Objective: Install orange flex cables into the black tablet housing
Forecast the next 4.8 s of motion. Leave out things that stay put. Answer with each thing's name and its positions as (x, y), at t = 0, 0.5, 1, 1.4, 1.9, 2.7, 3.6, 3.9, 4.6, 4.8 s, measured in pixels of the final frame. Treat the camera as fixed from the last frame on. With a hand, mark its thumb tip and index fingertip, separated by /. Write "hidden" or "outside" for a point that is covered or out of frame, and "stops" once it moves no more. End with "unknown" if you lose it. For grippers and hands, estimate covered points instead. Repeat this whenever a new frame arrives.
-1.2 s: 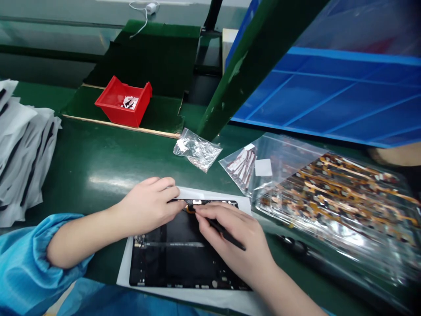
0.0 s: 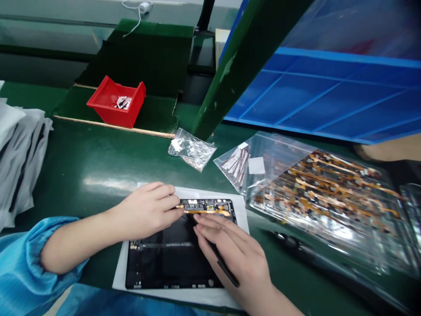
black tablet housing: (184, 246) (184, 246) (184, 246) (184, 246) (184, 246) (184, 246) (182, 244) (178, 250) (184, 239) (182, 236)
white protective sheet: (185, 248) (185, 248) (185, 248) (185, 248) (185, 248) (185, 248) (180, 244) (176, 247) (179, 227) (176, 229)
black tweezers: (220, 259) (226, 269) (230, 281) (230, 276) (233, 276) (230, 273) (237, 261) (242, 254) (273, 242) (262, 211)
orange flex cable: (201, 212) (202, 211) (209, 211) (211, 211) (208, 211) (219, 211) (184, 212) stops
left hand: (178, 214)/(180, 210) (180, 219)/(186, 211) (189, 224)/(199, 209) (196, 224)/(203, 209) (190, 224)/(194, 210) (211, 234)/(213, 212) (151, 190)/(148, 191) (138, 199)/(136, 201) (124, 210)/(126, 214) (123, 220)/(125, 221)
right hand: (203, 232)/(196, 231) (214, 241)/(206, 233) (219, 251)/(212, 241) (220, 250)/(214, 239) (223, 250)/(219, 239) (224, 251)/(222, 238) (248, 255)/(242, 247) (239, 246)/(237, 238) (247, 223)/(258, 221) (228, 192)/(240, 190)

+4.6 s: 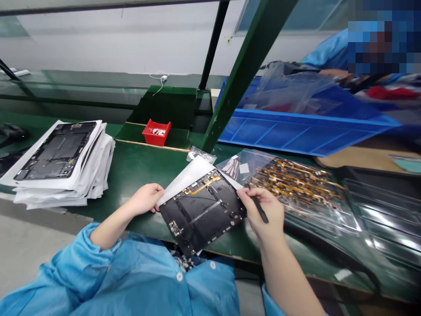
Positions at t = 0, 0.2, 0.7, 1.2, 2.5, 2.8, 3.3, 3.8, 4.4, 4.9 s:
black tablet housing: (203, 211) (202, 208) (193, 202) (186, 202) (175, 196) (190, 192) stops
white protective sheet: (199, 204) (197, 205) (190, 202) (184, 205) (172, 200) stops
black tweezers: (258, 206) (249, 187) (228, 177) (214, 171) (219, 193) stops
clear bag of thin flex strips: (230, 168) (230, 168) (230, 168) (230, 168) (230, 168) (230, 168) (235, 163) (237, 165) (236, 166) (241, 162)
left hand: (163, 192)/(163, 197) (163, 197)/(163, 200) (158, 204)/(157, 208) (151, 216)/(145, 227) (154, 228)/(150, 217) (156, 204)/(158, 204) (194, 183)/(193, 184) (242, 143)/(233, 132) (252, 152)/(224, 153) (260, 152)/(239, 154)
right hand: (239, 192)/(249, 196) (227, 175)/(235, 178) (212, 171)/(219, 172) (198, 166)/(204, 167) (218, 184)/(210, 180) (212, 166)/(210, 161) (257, 160)/(265, 153) (261, 160)/(247, 155) (244, 153)/(250, 153) (251, 149)/(237, 151)

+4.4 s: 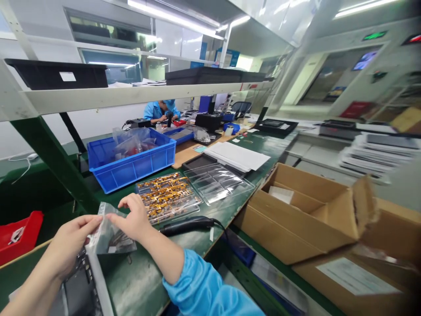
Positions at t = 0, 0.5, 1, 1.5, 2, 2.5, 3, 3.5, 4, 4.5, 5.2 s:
clear bag of thin flex strips: (111, 230) (119, 219) (120, 221) (117, 229) (114, 228) (110, 224) (102, 232) (103, 232) (122, 213) (120, 217) (117, 222)
thin black flex strip: hidden hidden hidden hidden hidden hidden hidden (83, 242) (26, 273) (7, 311) outside
left hand: (106, 216)/(103, 220) (120, 207)/(118, 211) (122, 210)/(121, 215) (108, 226)/(109, 230) (105, 238)/(112, 233) (108, 236)/(104, 214) (86, 245)/(94, 243) (85, 239)/(91, 244) outside/(12, 277) outside (12, 283)/(6, 292)
right hand: (106, 218)/(118, 209) (116, 206)/(112, 212) (118, 214)/(118, 218) (115, 226)/(117, 230) (116, 226)/(118, 228) (122, 210)/(130, 199) (107, 226)/(110, 225) (109, 222)/(113, 220) (121, 213)/(129, 207) unknown

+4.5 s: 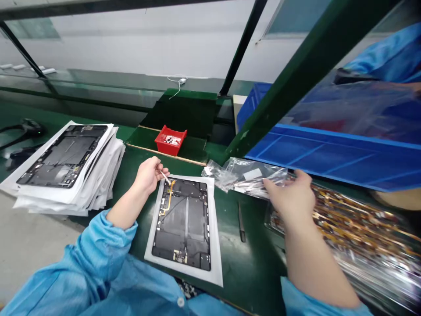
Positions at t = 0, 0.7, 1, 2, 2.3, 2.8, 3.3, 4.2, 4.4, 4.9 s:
clear bag of thin flex strips: (257, 183) (248, 183) stops
thin black flex strip: (164, 176) (159, 165) (162, 165) (182, 197) (182, 213) (197, 245) (185, 290) (181, 264) (183, 264) (185, 263)
left hand: (161, 161)/(157, 164) (173, 165)/(168, 167) (174, 166)/(169, 168) (186, 189)/(187, 191) (185, 191)/(187, 192) (186, 185)/(186, 188) (190, 221)/(188, 225) (174, 281)/(175, 286) (174, 283)/(176, 290) (178, 287)/(183, 292)

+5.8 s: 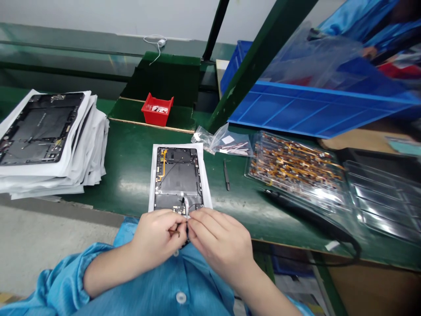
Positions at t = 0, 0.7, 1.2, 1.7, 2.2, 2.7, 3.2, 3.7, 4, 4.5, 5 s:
thin black flex strip: (187, 211) (186, 210) (187, 209) (185, 210) (184, 211) (185, 211) (184, 210) (180, 214) (180, 216) (175, 220) (179, 219)
white backing liner: hidden hidden hidden hidden hidden hidden hidden (197, 198) (195, 193) (194, 193) (239, 171)
left hand: (181, 224)/(183, 229) (180, 223)/(186, 226) (181, 221)/(184, 226) (181, 220)/(183, 223) (180, 218)/(184, 221) (180, 220)/(183, 221) (181, 219)/(184, 220) (174, 223)/(174, 226) (169, 231)/(167, 236) (158, 242)/(156, 244) (171, 236)/(165, 242)
right hand: (191, 224)/(189, 223) (193, 219)/(187, 219) (191, 220)/(190, 224) (193, 215)/(188, 217) (191, 216)/(190, 221) (195, 212)/(194, 220) (194, 215)/(189, 216) (209, 195)/(204, 197) (208, 185)/(206, 187) (211, 182)/(210, 184) (241, 177)/(239, 176)

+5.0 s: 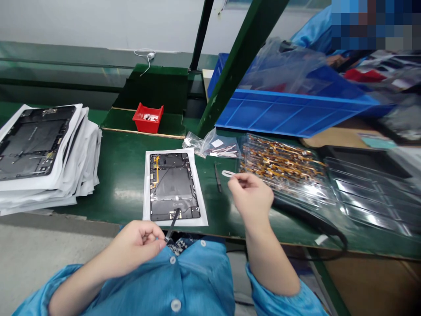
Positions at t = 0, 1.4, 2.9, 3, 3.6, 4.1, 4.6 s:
thin black flex strip: (172, 225) (180, 196) (177, 191) stops
left hand: (165, 243)/(160, 249) (176, 187)/(174, 191) (167, 187)/(171, 182) (165, 192)/(170, 190) (165, 201)/(171, 197) (167, 204)/(175, 199) (166, 203)/(175, 199)
right hand: (230, 179)/(229, 178) (186, 185)/(179, 186) (179, 170)/(178, 173) stops

